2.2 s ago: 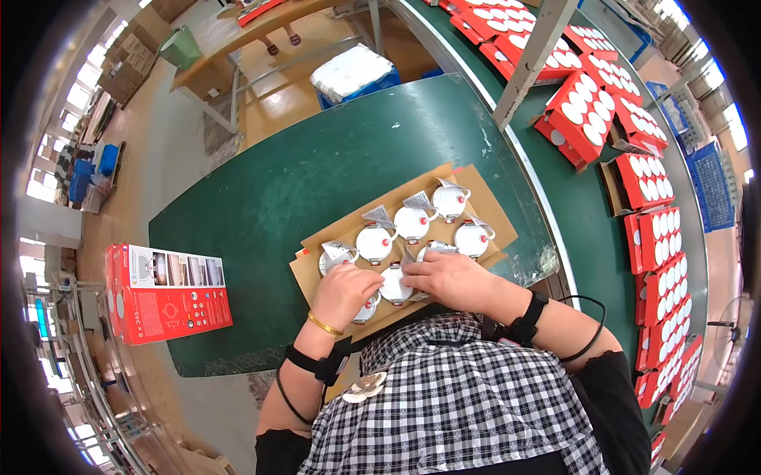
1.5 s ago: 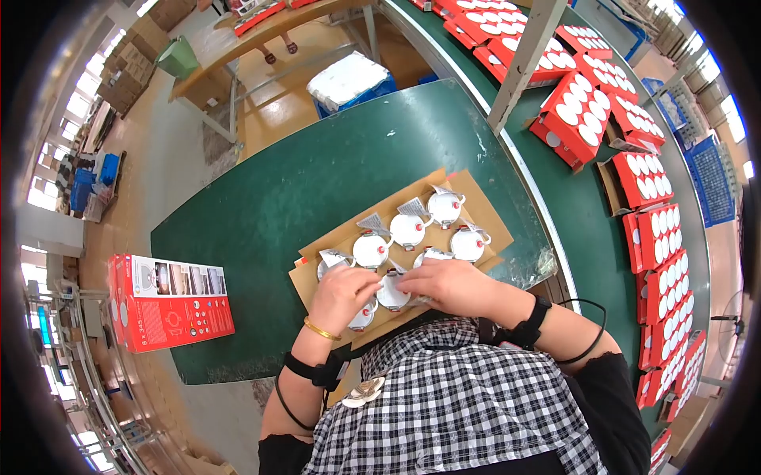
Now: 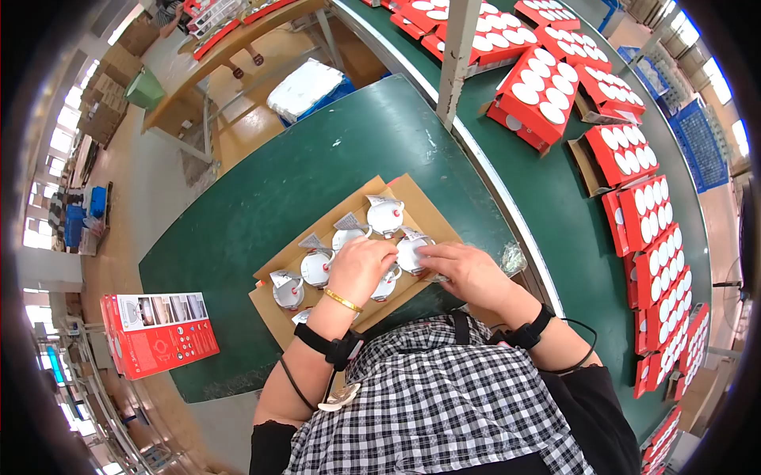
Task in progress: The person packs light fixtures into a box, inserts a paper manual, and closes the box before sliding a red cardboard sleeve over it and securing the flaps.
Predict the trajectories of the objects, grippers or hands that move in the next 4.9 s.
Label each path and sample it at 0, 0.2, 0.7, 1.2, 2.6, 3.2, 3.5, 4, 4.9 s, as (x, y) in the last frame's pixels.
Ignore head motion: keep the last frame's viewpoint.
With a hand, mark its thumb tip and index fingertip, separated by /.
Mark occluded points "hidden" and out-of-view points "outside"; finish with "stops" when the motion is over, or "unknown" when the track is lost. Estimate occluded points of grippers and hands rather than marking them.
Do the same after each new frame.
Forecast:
white utility knife: hidden hidden hidden hidden hidden hidden hidden (462, 239) (479, 241)
left hand: (393, 259)/(391, 254) (396, 258)/(392, 255) (396, 256)/(394, 252) (369, 214)/(367, 210) (322, 357)/(281, 325) (320, 354)/(280, 320) stops
right hand: (442, 282)/(426, 264) (443, 282)/(426, 265) (441, 284)/(426, 267) (425, 246)/(405, 229) (439, 246)/(421, 215) (446, 274)/(426, 233) (446, 264)/(423, 234) (467, 256)/(460, 220) (430, 250)/(409, 227)

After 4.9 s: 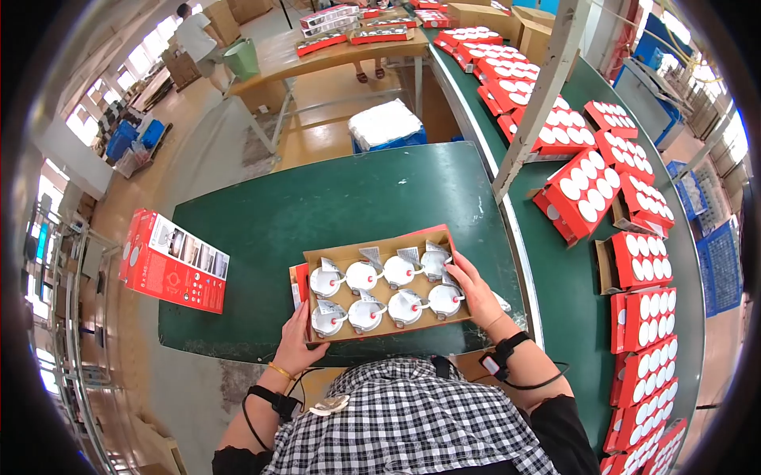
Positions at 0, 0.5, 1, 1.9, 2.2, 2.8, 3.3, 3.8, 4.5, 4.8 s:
red cardboard tray of eight white lights: (383, 287) (408, 239) (433, 198) (504, 173) (521, 179) (561, 173) (545, 146) (533, 136) (526, 203) (535, 232)
white paper manual: hidden hidden hidden (258, 311) (236, 317) (231, 352) (224, 360) (199, 346) (198, 339) (202, 337)
left hand: (327, 348)/(305, 301) (322, 314)/(300, 262) (385, 332)/(378, 296) (241, 332)/(245, 325) (286, 312)/(286, 294) (261, 338)/(248, 323) (239, 362)/(219, 344) (222, 361)/(217, 349) (218, 351)/(213, 351) (285, 334)/(278, 323)
right hand: (457, 293)/(448, 267) (518, 243)/(522, 214) (589, 211)/(575, 183) (605, 268)/(596, 236) (616, 290)/(614, 265) (624, 328)/(626, 322) (626, 289)/(637, 284) (625, 271)/(641, 264) (597, 322)/(620, 313) (607, 342)/(631, 335)

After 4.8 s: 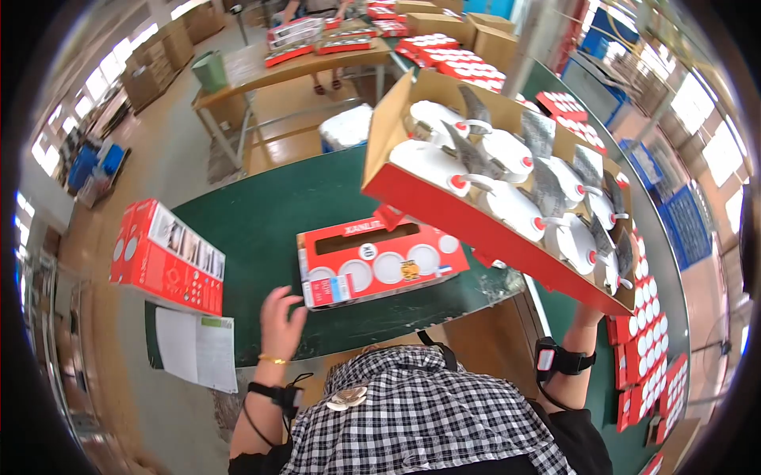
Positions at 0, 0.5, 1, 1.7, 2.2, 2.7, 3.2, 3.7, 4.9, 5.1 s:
red cardboard tray of eight white lights: (511, 190) (572, 246) (563, 266) (563, 279) (577, 292) (581, 304) (563, 336) (566, 361) (537, 298) (527, 319)
red Xanlite box with window: (380, 259) (361, 255) (355, 277) (378, 276) (382, 274) (387, 272) (431, 286) stops
left hand: (304, 314)/(296, 303) (448, 276)/(452, 256) (411, 301)/(408, 287) (422, 330)/(434, 320) (418, 347)/(429, 343) (433, 346)/(434, 329) (494, 343)/(494, 298) (435, 356)/(427, 283) (494, 293)/(471, 272) (493, 321)/(469, 290)
right hand: (591, 267)/(610, 256) (620, 306)/(639, 295) (613, 308)/(629, 291) (615, 316)/(629, 299) (615, 328)/(634, 312) (617, 334)/(637, 314) (616, 320)/(618, 302) (620, 348)/(633, 291) (559, 343)/(552, 326) (548, 360)/(538, 347)

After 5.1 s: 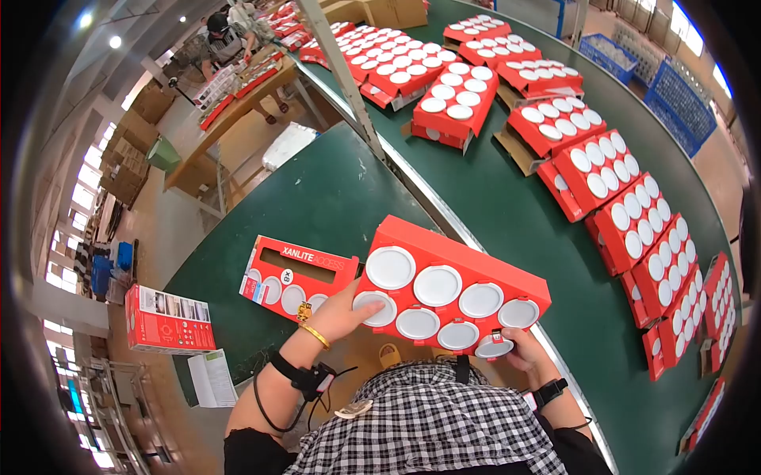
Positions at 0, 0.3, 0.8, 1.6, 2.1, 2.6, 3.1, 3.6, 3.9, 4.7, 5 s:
red cardboard tray of eight white lights: (449, 291) (445, 302) (435, 317) (414, 342) (407, 341) (409, 338) (397, 326) (385, 324) (387, 322) (385, 316) (379, 317)
red Xanlite box with window: (295, 281) (295, 281) (291, 279) (281, 280) (281, 281) (277, 283) (268, 293) (263, 295) (264, 292) (266, 293) (262, 299)
left hand: (381, 307)/(361, 277) (380, 320)/(358, 291) (331, 328)/(325, 306) (306, 323)/(306, 313) (303, 334)/(305, 322) (303, 336)/(305, 325) (306, 337)/(307, 324) (299, 330)/(301, 319) (300, 329)/(302, 318) (296, 321)/(298, 310) (296, 321)/(300, 314)
right hand: (503, 331)/(494, 316) (491, 342)/(483, 332) (486, 353)/(475, 344) (470, 357)/(460, 355) (464, 352)/(454, 353) (464, 352)/(456, 356) (452, 347)/(443, 351) (442, 348)/(432, 351) (441, 350)/(432, 353) (441, 348)/(428, 346) (427, 329)/(419, 336)

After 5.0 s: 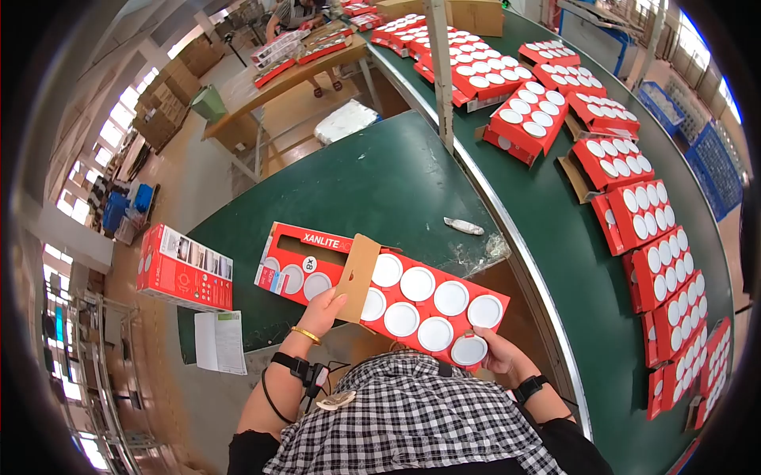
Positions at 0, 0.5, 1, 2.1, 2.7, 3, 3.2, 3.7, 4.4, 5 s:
red cardboard tray of eight white lights: (428, 309) (429, 302) (430, 295) (440, 289) (439, 294) (435, 294) (433, 292) (424, 297) (422, 295) (427, 301)
red Xanlite box with window: (312, 267) (315, 264) (315, 265) (337, 242) (337, 242) (337, 242) (337, 242) (334, 245) (334, 263) (338, 244)
left hand: (345, 297)/(348, 290) (343, 291)/(347, 287) (344, 293)/(349, 286) (483, 273)/(483, 267) (486, 277)/(487, 273) (484, 280)/(487, 275) (483, 277)/(488, 269) (393, 235)/(385, 238) (381, 243)/(376, 248) (394, 231)/(399, 226)
right hand: (475, 329)/(464, 334) (486, 316)/(481, 313) (486, 306)/(480, 306) (489, 315)/(487, 310) (478, 324)/(485, 328) (482, 321)/(494, 319) (481, 312)/(498, 301) (477, 314)/(490, 300) (477, 308)/(486, 296) (483, 315)/(490, 308)

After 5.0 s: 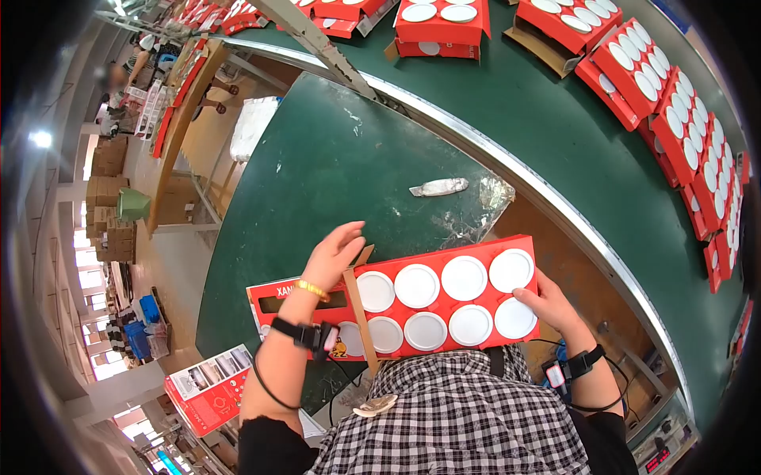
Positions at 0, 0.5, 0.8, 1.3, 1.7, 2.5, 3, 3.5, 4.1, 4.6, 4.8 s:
red Xanlite box with window: (307, 318) (306, 320) (302, 316) (303, 319) (303, 323) (325, 318) (345, 325) (341, 329) (337, 335) (342, 337) (346, 341)
left hand: (360, 248)/(362, 233) (342, 295)/(339, 263) (337, 297)/(335, 267) (361, 289)/(357, 285) (359, 291)/(353, 270) (375, 296)/(377, 281) (408, 288)/(409, 281) (408, 289)/(408, 280) (407, 294)/(408, 278) (420, 306)/(419, 279) (423, 306)/(424, 285)

